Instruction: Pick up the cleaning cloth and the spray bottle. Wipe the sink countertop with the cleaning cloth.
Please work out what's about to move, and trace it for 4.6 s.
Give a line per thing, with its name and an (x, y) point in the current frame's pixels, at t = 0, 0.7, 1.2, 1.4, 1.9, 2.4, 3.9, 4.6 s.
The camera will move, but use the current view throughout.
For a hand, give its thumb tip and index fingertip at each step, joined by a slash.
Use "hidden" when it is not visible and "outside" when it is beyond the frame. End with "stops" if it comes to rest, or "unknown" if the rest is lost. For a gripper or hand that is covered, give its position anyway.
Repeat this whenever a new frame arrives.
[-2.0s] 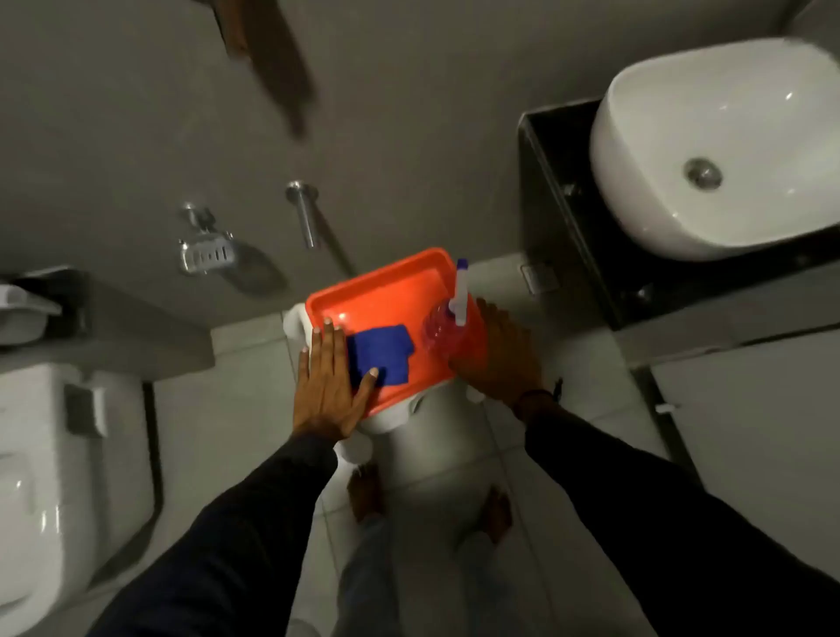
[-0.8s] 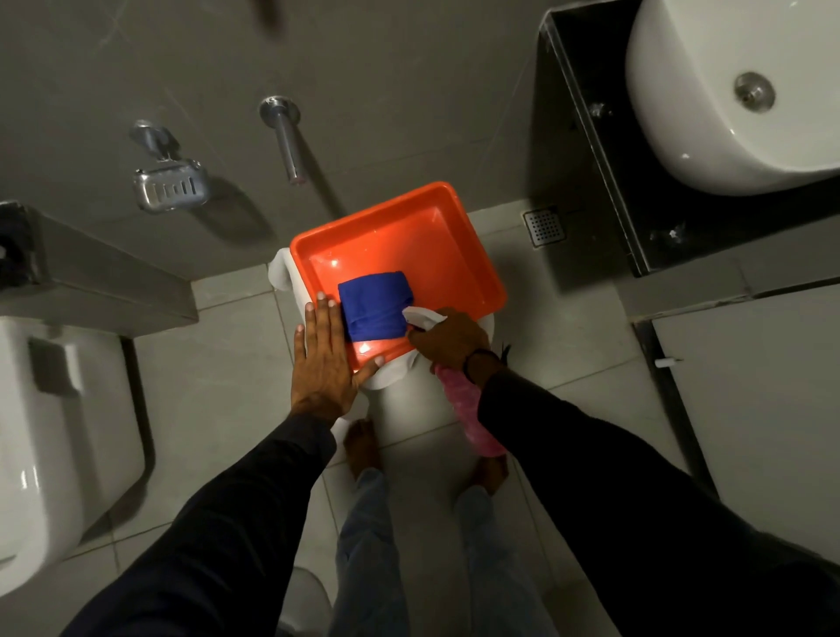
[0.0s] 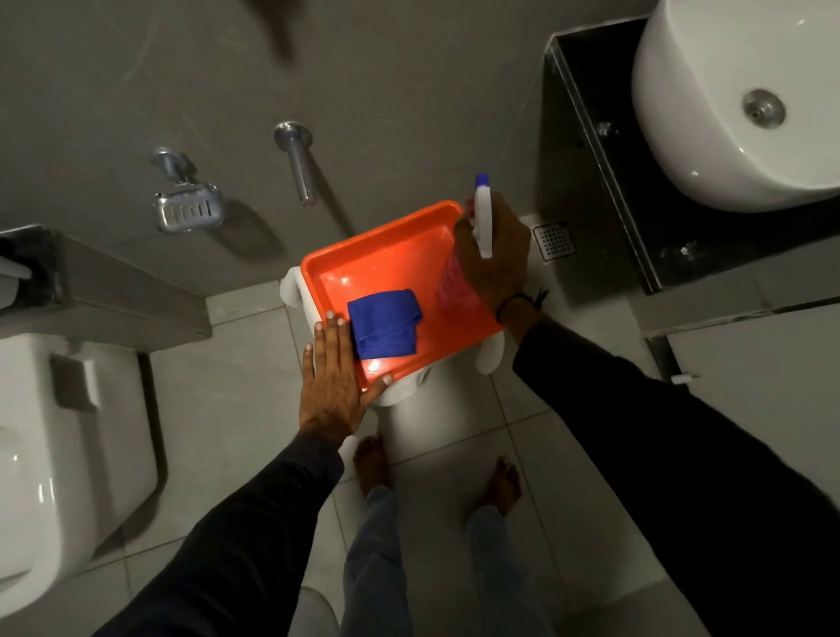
blue cleaning cloth: (385, 323) (385, 323) (392, 319) (401, 321) (607, 359) (732, 275) (650, 203) (608, 114)
left hand: (388, 376)/(340, 325) (371, 341)/(343, 299) (370, 318)/(364, 295) (383, 319)/(371, 309) (589, 358)/(573, 333) (707, 257)/(681, 244) (662, 210)/(644, 170) (622, 129)/(610, 95)
right hand: (469, 223)/(472, 221) (420, 331)/(444, 331) (401, 325)/(415, 325) (413, 333)/(427, 342) (632, 361)/(640, 371) (741, 285)/(749, 299) (760, 129)/(775, 97) (759, 132)/(776, 93)

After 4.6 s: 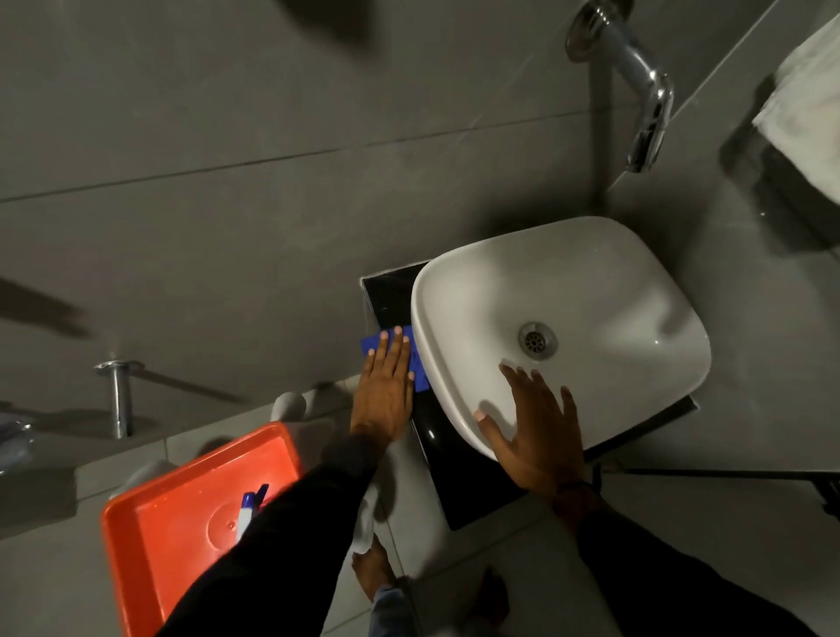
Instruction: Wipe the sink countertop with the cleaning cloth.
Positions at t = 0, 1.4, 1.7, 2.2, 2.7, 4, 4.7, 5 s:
blue cleaning cloth: (395, 360) (387, 296) (385, 333) (442, 468) (477, 513) (645, 435) (624, 449) (496, 502)
left hand: (408, 372)/(400, 338) (397, 306)/(389, 277) (395, 349)/(385, 318) (458, 498)/(450, 447) (444, 541)/(453, 479) (472, 446)/(458, 390) (472, 445)/(452, 392) (447, 452)/(420, 407)
right hand: (483, 415)/(508, 365) (485, 415)/(502, 378) (484, 411)/(499, 376) (494, 411)/(503, 381) (547, 473)/(548, 462) (642, 450)/(636, 413) (611, 468)/(612, 432) (489, 537)/(484, 483)

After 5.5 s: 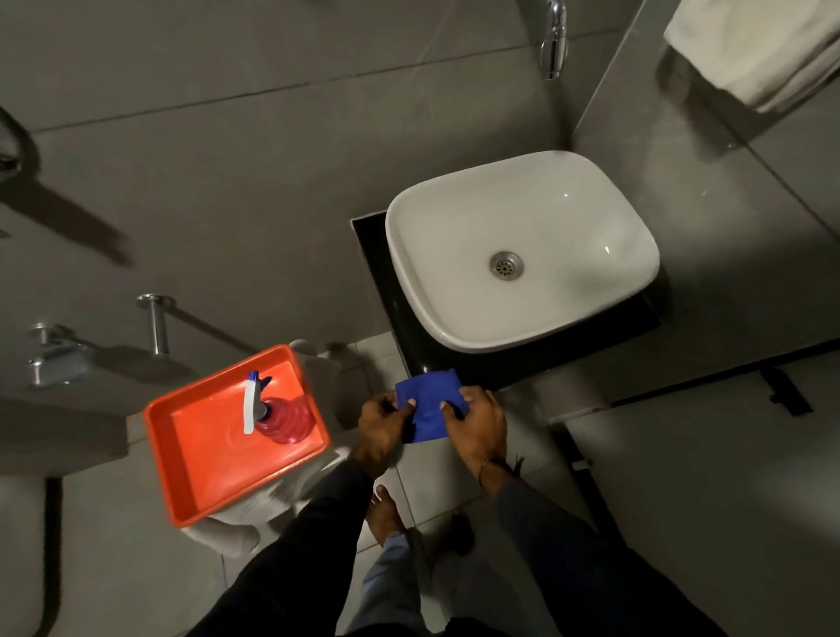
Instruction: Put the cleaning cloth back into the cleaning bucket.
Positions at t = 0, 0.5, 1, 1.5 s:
blue cleaning cloth: (430, 405) (354, 486) (221, 471) (211, 445)
left hand: (412, 404)/(413, 407) (331, 489)/(333, 486) (189, 460)/(188, 458) (186, 439)/(189, 418)
right hand: (444, 404)/(458, 393) (365, 481)/(374, 478) (232, 483)/(245, 481) (234, 473)/(227, 470)

